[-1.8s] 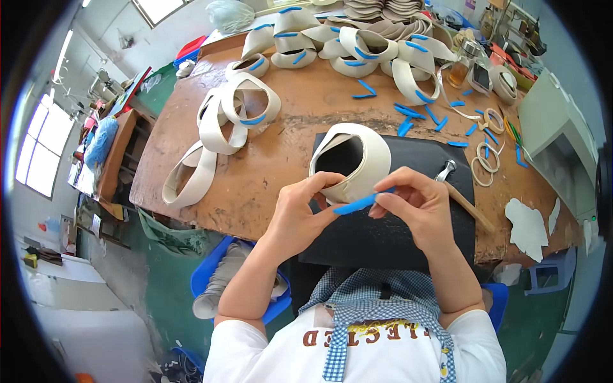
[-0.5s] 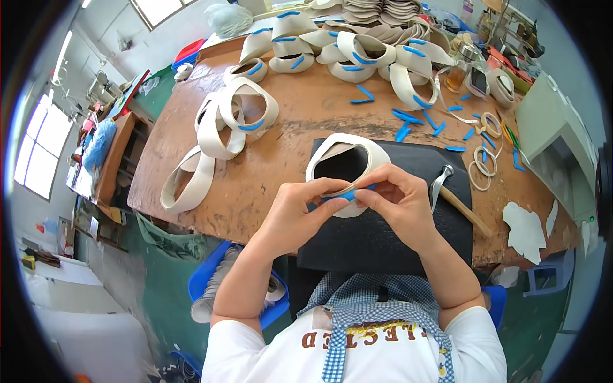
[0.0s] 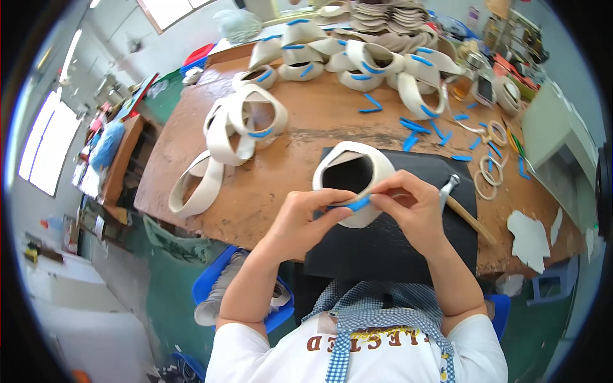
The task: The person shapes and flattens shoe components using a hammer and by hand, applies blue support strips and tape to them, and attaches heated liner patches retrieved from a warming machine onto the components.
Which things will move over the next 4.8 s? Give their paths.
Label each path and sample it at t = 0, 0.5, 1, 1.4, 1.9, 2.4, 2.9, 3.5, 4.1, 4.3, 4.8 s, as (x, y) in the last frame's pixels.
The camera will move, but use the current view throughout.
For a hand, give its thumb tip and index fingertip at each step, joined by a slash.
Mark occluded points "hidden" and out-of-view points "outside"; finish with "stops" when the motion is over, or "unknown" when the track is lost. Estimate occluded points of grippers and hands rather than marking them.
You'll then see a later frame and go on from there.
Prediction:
cream shoe upper: (353, 180) (332, 141) (327, 103) stops
cream shoe upper with blue strip: (259, 111) (259, 111) (256, 110) (269, 131) (248, 95) (270, 105) stops
cream shoe upper: (230, 137) (230, 137) (223, 139) (242, 157) (260, 203) (271, 199) (269, 204) stops
cream shoe upper: (216, 118) (216, 118) (216, 118) (225, 132) (250, 153) (256, 154) stops
blue support strip: (356, 204) (351, 190) (333, 116) stops
blue support strip: hidden hidden hidden hidden hidden hidden hidden (403, 191) (422, 182) (434, 176) (413, 190)
blue support strip: (410, 142) (410, 142) (410, 142) (410, 142) (410, 142) (411, 130) (412, 117) (396, 215) (383, 176) (397, 178) (395, 177)
blue support strip: (415, 125) (415, 125) (415, 125) (415, 125) (415, 125) (415, 125) (407, 101) (398, 159) (417, 150) stops
left hand: (348, 214)/(352, 198) (329, 198)/(339, 183) (260, 149)/(257, 142) (256, 187)/(259, 177) (258, 260)/(265, 251) (294, 254)/(295, 231) (342, 242)/(348, 225) (403, 190)/(399, 188) (381, 166)/(383, 167) (396, 181)/(386, 162) (269, 268)/(270, 238)
right hand: (374, 200)/(375, 189) (388, 193)/(402, 169) (420, 191)/(418, 182) (293, 156)/(284, 126) (277, 113)/(272, 99) (387, 123)/(386, 120) (420, 116)/(421, 113) (422, 169)/(423, 162) (434, 174)/(432, 170) (448, 169)/(446, 166) (418, 180)/(410, 178)

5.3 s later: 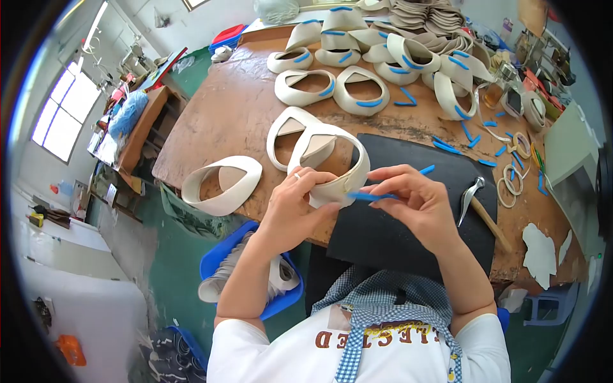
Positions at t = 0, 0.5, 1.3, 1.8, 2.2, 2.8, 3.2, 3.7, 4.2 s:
cream shoe upper: (329, 163) (328, 162) (326, 164) (322, 173) (347, 202) (448, 160) (323, 103) (265, 119) (265, 119)
cream shoe upper: (295, 137) (294, 136) (294, 136) (316, 134) (370, 156) (361, 171) (343, 197) (337, 191) (343, 192)
blue support strip: (372, 196) (341, 184) (335, 182) (333, 201) (356, 244) (512, 160) (357, 104) (292, 109) (292, 109)
left hand: (335, 207)/(332, 180) (337, 206)/(334, 175) (328, 192)/(329, 176) (323, 211)/(328, 195) (366, 265)/(361, 234) (342, 208)/(356, 192) (332, 240)/(349, 221) (338, 249)/(342, 206) (375, 231)/(390, 209)
right hand: (383, 203)/(375, 191) (361, 187)/(360, 176) (360, 178)/(356, 169) (365, 188)/(357, 161) (393, 252)/(393, 236) (517, 179)/(512, 155) (377, 120)/(383, 97) (370, 129)/(367, 122) (459, 150)/(457, 147)

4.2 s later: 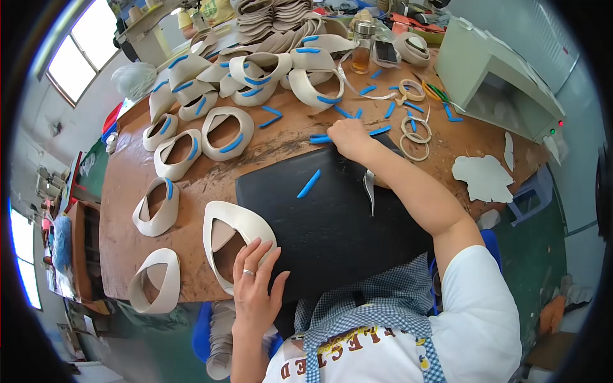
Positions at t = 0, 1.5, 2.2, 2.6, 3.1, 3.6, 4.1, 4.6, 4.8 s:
blue support strip: (322, 141) (367, 200) (359, 209) (355, 223) (344, 223) (338, 229) (360, 241) stops
blue support strip: (319, 136) (436, 137) (446, 135) stops
blue support strip: hidden (354, 193) (387, 192) (443, 113) (436, 120) stops
thin white tape rolls: (415, 138) (415, 138) (415, 138) (415, 138) (411, 136) (416, 143) (461, 106) (491, 92) (497, 86)
left hand: (282, 274)/(279, 252) (379, 198)/(375, 201) (376, 206)/(376, 208) (367, 219)/(372, 224) (347, 224)/(358, 231) (347, 230)/(354, 234) (366, 235)/(359, 223) (430, 104)/(436, 92) (428, 97)/(434, 91)
right hand: (341, 138)/(337, 136) (445, 144)/(442, 139) (396, 201)/(385, 191) (439, 115)/(444, 114) (415, 136)/(418, 132) (415, 162)/(419, 152) (469, 96)/(463, 99) (499, 82)/(492, 90) (508, 77)/(500, 83)

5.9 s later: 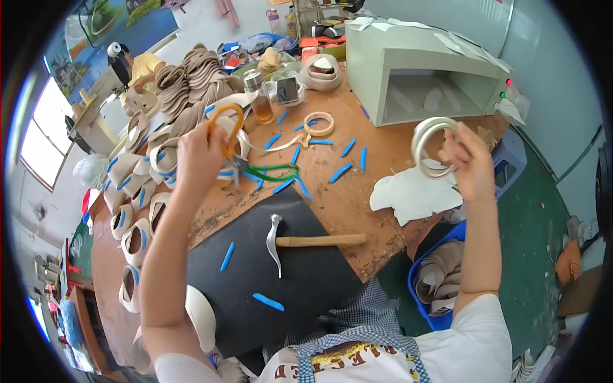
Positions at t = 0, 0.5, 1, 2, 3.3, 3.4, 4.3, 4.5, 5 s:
thin white tape rolls: (438, 147) (344, 215) (326, 247) (345, 147) (330, 105) stops
scissors with orange and green handles: (241, 163) (286, 243) (271, 247) (271, 247) (263, 266) (268, 264) (270, 221) (281, 206) (336, 120)
length of white tape: (377, 145) (358, 237) (299, 300) (273, 327) (277, 338) (278, 338) (299, 260) (303, 254) (274, 269)
stuck-together blue strips: (293, 185) (340, 226) (340, 226) (340, 226) hidden hidden hidden hidden (302, 301)
left hand: (220, 132)/(220, 137) (254, 214)/(241, 202) (293, 246)/(292, 249) (252, 302)/(242, 268) (263, 324)/(269, 310) (262, 324)/(267, 311) (303, 261)/(299, 267) (305, 265)/(301, 270) (260, 283)/(294, 281)
right hand: (463, 124)/(446, 136) (365, 181)/(356, 200) (344, 209)/(340, 230) (346, 150)/(343, 143) (284, 233)/(272, 238) (287, 233)/(275, 238) (275, 212)/(279, 217) (288, 194)/(287, 208) (335, 119)/(343, 120)

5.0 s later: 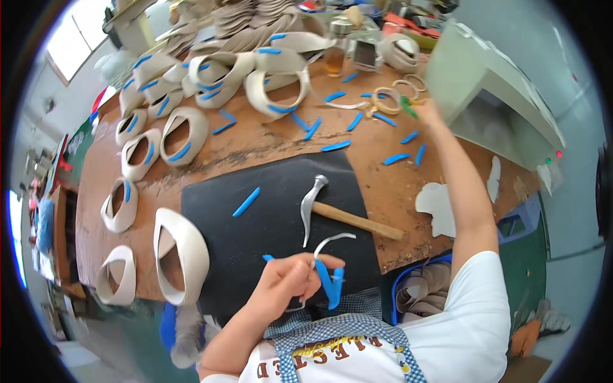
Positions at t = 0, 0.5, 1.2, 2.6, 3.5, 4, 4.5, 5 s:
length of white tape: (324, 245) (298, 249) (298, 251) (311, 264) (252, 279) (213, 270) (255, 267) (266, 304)
stuck-together blue strips: (329, 284) (308, 231) (321, 254) (320, 285) (380, 237) (389, 218) (375, 206) (375, 206)
left hand: (307, 259)/(337, 263) (259, 221)/(313, 220) (311, 264)/(302, 249) (301, 274)/(295, 272) (257, 275)/(266, 281) (227, 273)/(232, 256) (250, 258)/(245, 241) (245, 278)/(217, 255)
right hand: (405, 104)/(411, 109) (331, 221)/(328, 191) (329, 255)/(323, 241) (310, 272)/(313, 266) (384, 195)/(374, 205) (390, 164)/(385, 156) (271, 278)/(268, 279) (245, 283)/(238, 270)

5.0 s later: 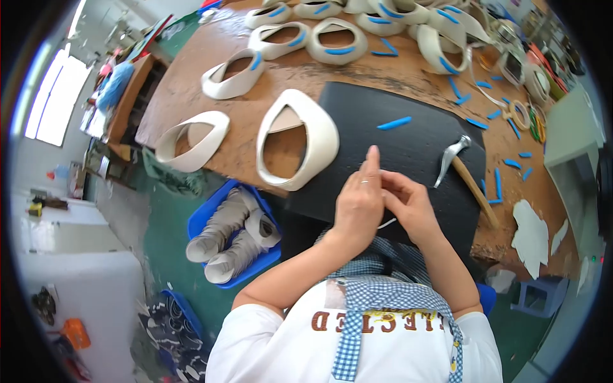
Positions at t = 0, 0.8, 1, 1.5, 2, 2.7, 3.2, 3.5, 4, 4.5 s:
length of white tape: (385, 223) (373, 162) (368, 174) (359, 160) (386, 140) (269, 170) (260, 234) (224, 241) hidden hidden
left hand: (372, 189)/(369, 149) (347, 176)/(352, 171) (353, 172)/(358, 170) (357, 178)/(366, 176) (312, 190)/(343, 194) (261, 195)/(283, 174) (265, 242)/(272, 237) (214, 235)/(217, 232) (189, 179)/(186, 183) (215, 165)/(209, 166)
right hand: (379, 191)/(373, 176) (390, 165)/(388, 153) (378, 177)/(374, 168) (346, 186)/(349, 168) (394, 137)/(393, 129) (268, 195)/(272, 196) (267, 238)/(262, 236) (312, 178)/(313, 175) (366, 186)/(366, 187) (405, 188)/(406, 190)

